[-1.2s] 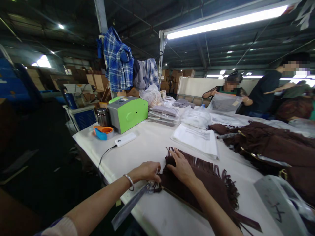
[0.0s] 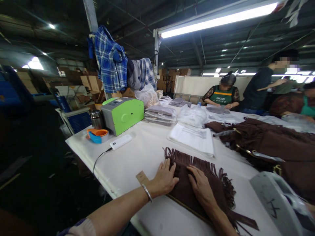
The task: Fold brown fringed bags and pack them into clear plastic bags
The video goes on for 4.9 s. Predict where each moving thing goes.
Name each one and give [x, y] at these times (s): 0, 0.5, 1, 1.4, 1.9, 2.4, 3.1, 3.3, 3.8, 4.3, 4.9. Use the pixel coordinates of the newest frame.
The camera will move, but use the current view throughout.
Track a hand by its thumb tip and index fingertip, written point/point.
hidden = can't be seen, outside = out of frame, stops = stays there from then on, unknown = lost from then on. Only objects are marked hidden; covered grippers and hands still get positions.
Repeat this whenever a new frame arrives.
brown fringed bag: [194, 186] [194, 186] [194, 186] [194, 186] [193, 181] [190, 179] [189, 181] [188, 179] [190, 176] stops
left hand: [180, 181]/[178, 164] [166, 165]/[166, 158] [193, 185]/[196, 170] [187, 194]/[179, 171] [165, 157]/[169, 155] [169, 159]/[174, 158] [175, 155]/[184, 152] [167, 150]/[173, 149] [176, 176]/[186, 163] unknown
right hand: [190, 175]/[187, 169] [191, 174]/[187, 168] [191, 175]/[188, 168] [191, 175]/[188, 168] [178, 159]/[177, 150] [178, 162]/[176, 161] [187, 162]/[186, 165] [182, 158]/[180, 161] [181, 160]/[177, 158] [184, 158]/[180, 156] [185, 158]/[181, 155]

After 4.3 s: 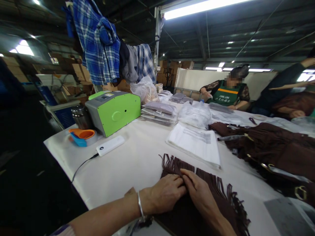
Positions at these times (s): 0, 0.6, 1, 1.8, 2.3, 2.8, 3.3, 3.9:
brown fringed bag: [193, 201] [193, 201] [193, 202] [196, 208] [197, 206] [212, 213] [204, 206] [206, 205]
right hand: [186, 175]/[180, 170] [187, 175]/[182, 169] [170, 197]/[169, 178] outside outside outside/[253, 225] [269, 222]/[245, 208] [286, 232]/[248, 205]

